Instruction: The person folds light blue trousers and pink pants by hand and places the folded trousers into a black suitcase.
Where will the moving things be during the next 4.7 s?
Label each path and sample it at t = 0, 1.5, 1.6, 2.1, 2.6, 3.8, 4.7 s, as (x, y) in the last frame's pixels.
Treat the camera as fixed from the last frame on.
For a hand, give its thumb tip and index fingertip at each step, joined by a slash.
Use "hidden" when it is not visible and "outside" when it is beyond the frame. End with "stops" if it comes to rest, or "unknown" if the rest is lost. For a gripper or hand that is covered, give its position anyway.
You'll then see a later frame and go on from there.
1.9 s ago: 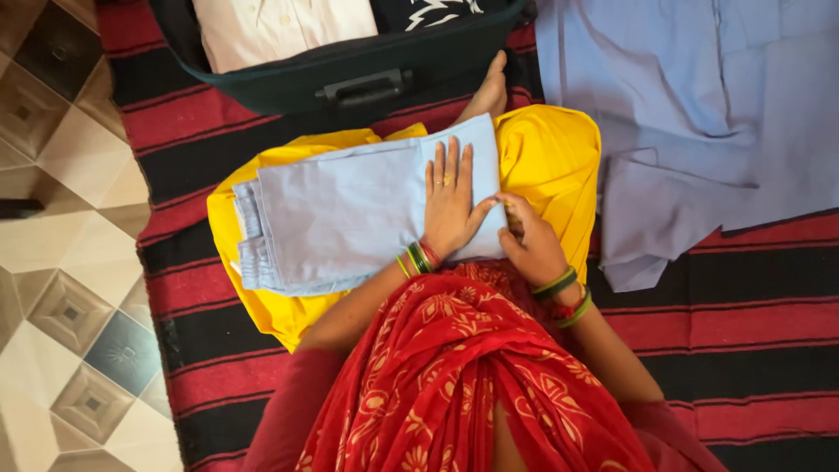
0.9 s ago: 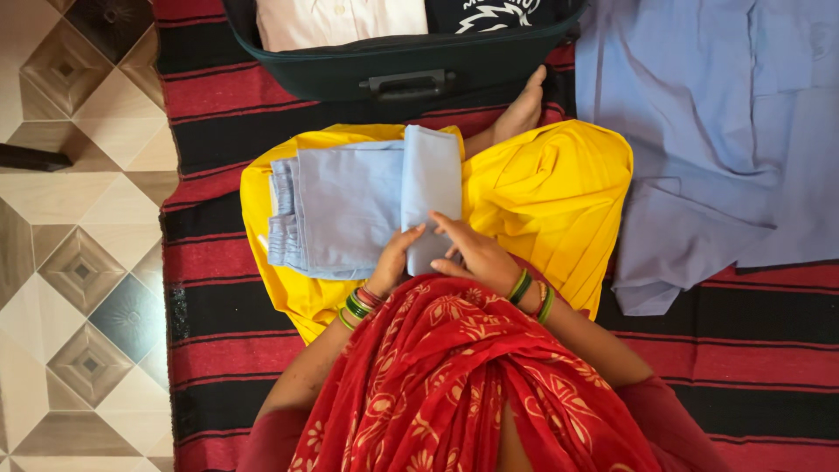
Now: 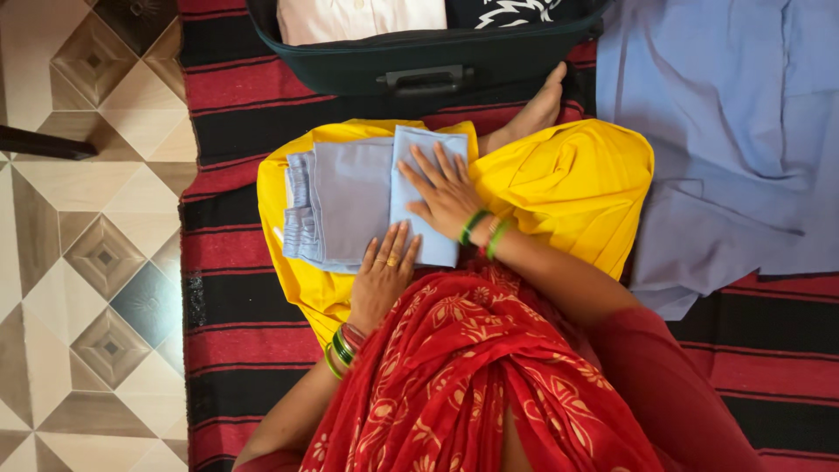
pale blue folded trousers: (378, 202) (427, 205) (428, 204) (433, 214) (620, 212) (584, 228) (599, 242)
left hand: (410, 269)/(415, 235) (434, 265)/(426, 231) (437, 265)/(424, 232) (422, 235)/(398, 198) (564, 262)/(594, 259) (573, 203)/(565, 149) (536, 227)/(537, 212)
right hand: (411, 207)/(403, 166) (448, 185)/(457, 141) (440, 198)/(452, 145) (447, 195)/(450, 141) (680, 244)/(688, 256) (600, 226)/(647, 188) (647, 269)/(648, 250)

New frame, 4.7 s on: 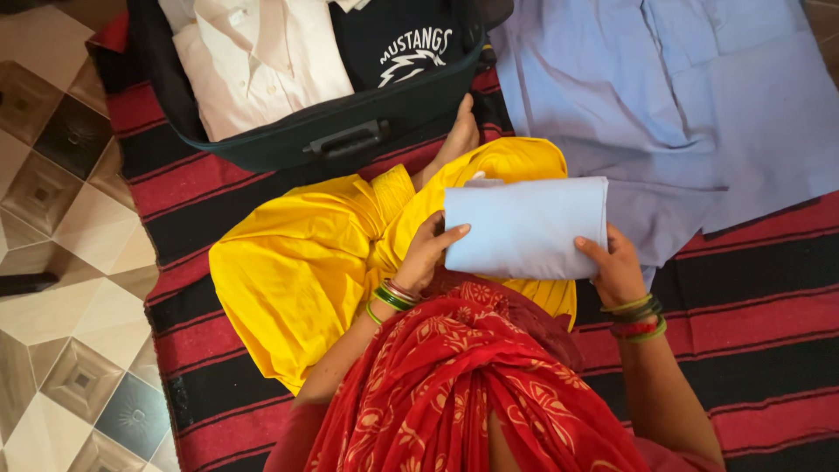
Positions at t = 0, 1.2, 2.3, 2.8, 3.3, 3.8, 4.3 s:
pale blue folded trousers: (527, 228) (429, 176) outside outside outside outside outside
left hand: (466, 229)/(467, 216) (365, 207)/(361, 166) outside outside outside outside (317, 168)/(311, 149)
right hand: (578, 242)/(576, 225) (455, 166)/(438, 154) outside outside outside outside (518, 92)/(531, 61)

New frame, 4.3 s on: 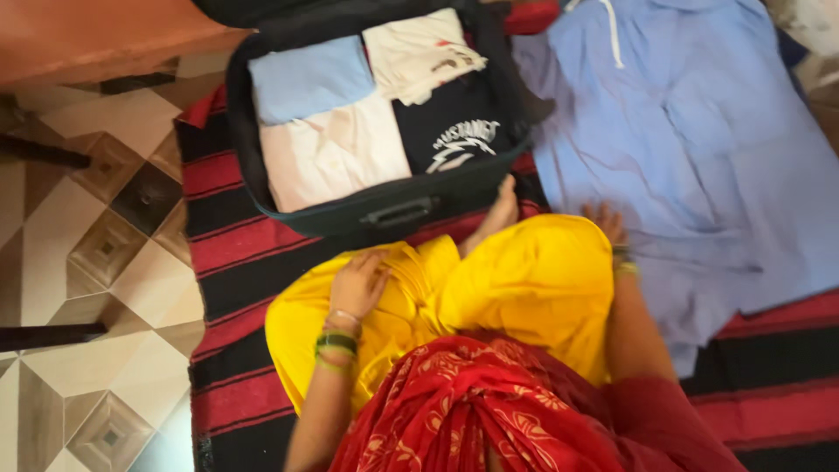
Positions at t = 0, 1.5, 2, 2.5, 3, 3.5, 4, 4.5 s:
blue trousers with white drawstring: (688, 157) (724, 191) (729, 191) (658, 288) (659, 279) (556, 248) (511, 277) (514, 280)
left hand: (387, 272)/(384, 254) (398, 271)/(396, 264) (416, 266)/(411, 257) (536, 321)/(544, 287) (525, 340)/(531, 299) (404, 351)/(397, 318) (315, 377)/(301, 377) (320, 328)/(317, 328)
right hand: (575, 209)/(587, 183) (575, 209)/(594, 180) (598, 178)/(598, 170) (562, 306)/(551, 294) (577, 220)/(568, 214) (509, 85)/(509, 80) (343, 300)/(334, 285) (360, 329)/(347, 327)

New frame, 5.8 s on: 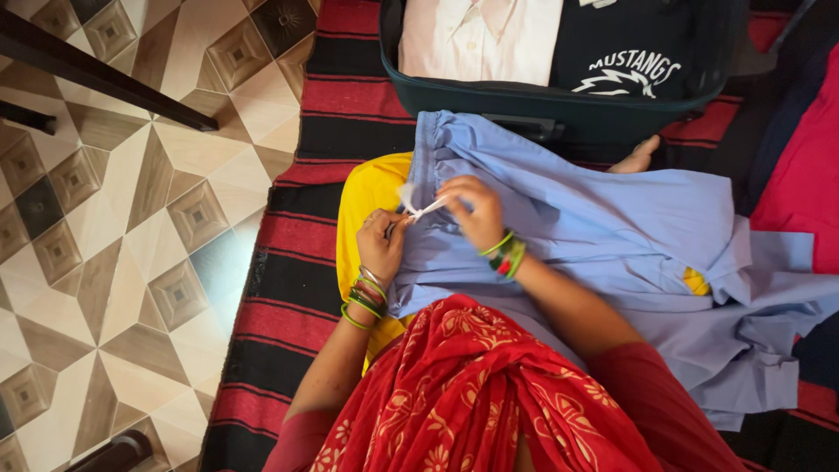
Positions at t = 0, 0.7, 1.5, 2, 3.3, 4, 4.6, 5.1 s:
left hand: (407, 219)/(402, 221) (422, 236)/(414, 227) (419, 232)/(420, 224) (415, 228)/(416, 219) (397, 210)/(399, 209) (411, 216)/(399, 222) (412, 217)/(406, 221) (429, 236)/(424, 233)
right hand: (445, 202)/(443, 203) (433, 219)/(437, 213) (426, 239)/(431, 231) (429, 231)/(422, 209) (453, 205)/(455, 204) (462, 199)/(458, 196) (467, 197)/(463, 195) (449, 220)/(455, 220)

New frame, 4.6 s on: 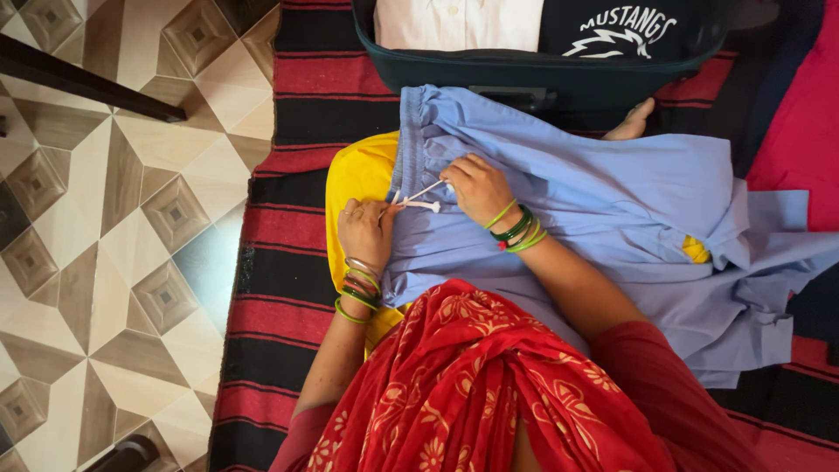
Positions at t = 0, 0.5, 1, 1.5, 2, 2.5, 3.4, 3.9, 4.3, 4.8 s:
left hand: (395, 207)/(390, 212) (413, 226)/(408, 223) (411, 214)/(410, 197) (406, 217)/(412, 204) (407, 208)/(402, 202) (398, 205)/(395, 196) (397, 211)/(398, 204) (402, 203)/(393, 191) (387, 213)/(375, 179) (397, 203)/(391, 191)
right hand: (450, 181)/(446, 179) (434, 207)/(440, 206) (419, 215)/(418, 211) (426, 200)/(419, 194) (418, 202)/(413, 201) (420, 202)/(418, 198) (428, 212)/(425, 203) (415, 204)/(416, 199) (419, 209)/(419, 200) (426, 219)/(421, 200)

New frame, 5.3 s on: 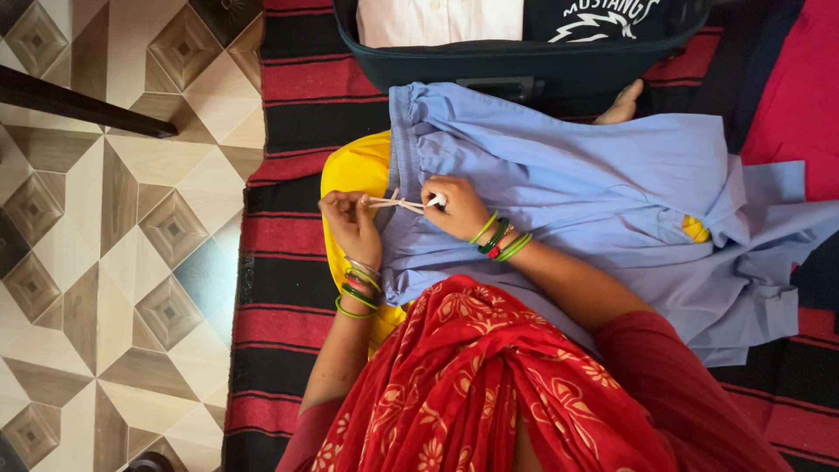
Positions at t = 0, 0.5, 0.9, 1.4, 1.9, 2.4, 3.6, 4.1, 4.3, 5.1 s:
blue trousers with white drawstring: (587, 205) (588, 216) (581, 235) (522, 244) (520, 237) (530, 240) (528, 241) (503, 236) (517, 192) (541, 234)
left hand: (362, 198)/(347, 196) (399, 221)/(373, 203) (348, 214)/(337, 195) (315, 231)/(301, 211) (429, 203)/(424, 179) (517, 273)/(521, 253) (328, 308)/(338, 295) (322, 338)/(330, 330) (308, 143)/(296, 137) (337, 278)/(325, 269)
right hand: (427, 206)/(430, 202) (509, 212)/(508, 181) (635, 246)/(657, 214) (652, 237)/(678, 221) unknown

